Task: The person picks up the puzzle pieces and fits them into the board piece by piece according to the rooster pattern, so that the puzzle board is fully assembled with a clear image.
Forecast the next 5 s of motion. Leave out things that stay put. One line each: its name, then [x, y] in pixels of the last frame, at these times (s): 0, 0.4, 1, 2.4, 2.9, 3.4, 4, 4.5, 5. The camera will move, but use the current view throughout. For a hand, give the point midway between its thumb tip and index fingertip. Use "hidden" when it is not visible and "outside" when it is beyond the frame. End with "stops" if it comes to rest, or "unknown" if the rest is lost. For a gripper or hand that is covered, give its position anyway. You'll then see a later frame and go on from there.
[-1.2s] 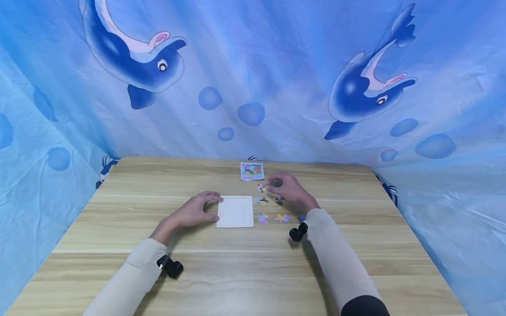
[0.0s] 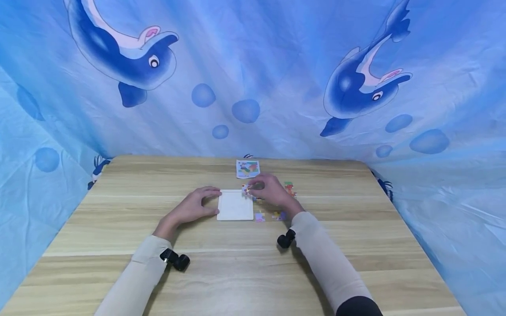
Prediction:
puzzle piece with rooster comb: [246, 190] [228, 195] stops
light blue sky puzzle piece: [274, 186] [274, 186] [274, 186] [274, 186] [274, 186] [273, 186] [251, 190] [238, 193] [235, 195]
right hand: [243, 190] [227, 195] [224, 196] [271, 184] [271, 187] [272, 187] [249, 191] [236, 195] [232, 197]

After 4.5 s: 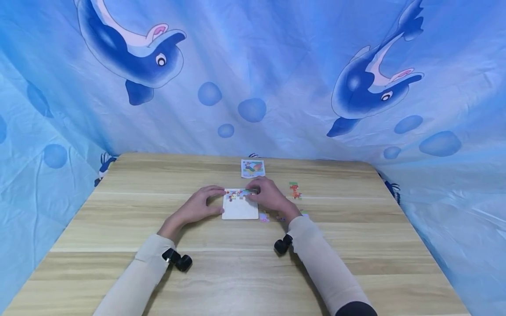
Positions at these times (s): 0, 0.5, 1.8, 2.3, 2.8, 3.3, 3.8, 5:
green and red corner puzzle piece: [294, 186] [294, 186] [294, 186] [295, 186] [294, 186] [282, 188] [255, 193] [249, 195]
right hand: [241, 195] [237, 197] [289, 182] [293, 186] [293, 187] [279, 187] [252, 192] [245, 196]

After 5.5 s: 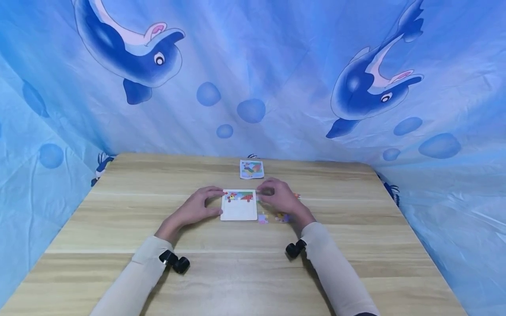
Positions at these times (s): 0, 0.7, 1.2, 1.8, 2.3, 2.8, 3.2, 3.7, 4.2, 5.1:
puzzle piece with rooster chest: hidden [262, 200] [257, 200] [232, 203] stops
right hand: [253, 195] [259, 202] [253, 201] [231, 203] [227, 205] [227, 206] [226, 205] [223, 205] [223, 205] [276, 199]

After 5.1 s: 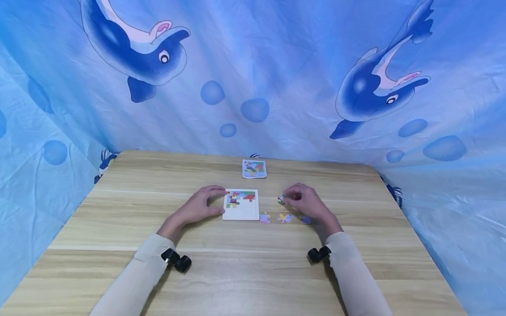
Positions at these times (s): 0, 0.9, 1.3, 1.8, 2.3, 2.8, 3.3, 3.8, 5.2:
puzzle piece with green rooster wing: [281, 200] [283, 201] [282, 201] [275, 201] [250, 203] [241, 204] stops
right hand: [279, 199] [280, 203] [280, 204] [273, 202] [248, 205] [238, 206] [237, 206] [236, 205] [299, 198]

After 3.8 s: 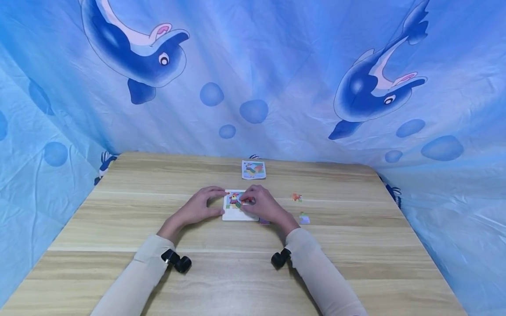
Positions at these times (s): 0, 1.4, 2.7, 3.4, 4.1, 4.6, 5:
puzzle piece with orange tail feathers: [297, 197] [298, 197] [275, 201] [250, 204] stops
right hand: [235, 206] [299, 198] [275, 203] [249, 206] [247, 204] [242, 205] [248, 207]

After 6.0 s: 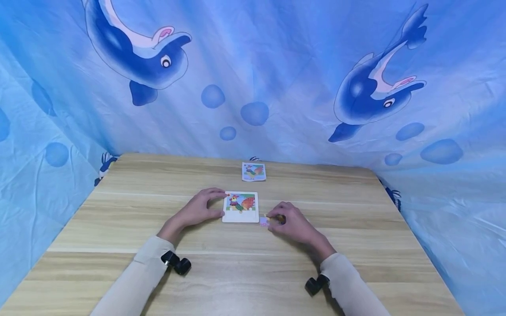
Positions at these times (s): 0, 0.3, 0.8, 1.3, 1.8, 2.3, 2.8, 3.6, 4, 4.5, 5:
lilac corner puzzle piece: [264, 221] [264, 221] [264, 220] [246, 217] [233, 216] stops
right hand: [264, 226] [264, 225] [263, 223] [244, 218] [231, 218] [228, 216] [226, 214] [226, 214] [232, 213] [277, 221] [283, 222]

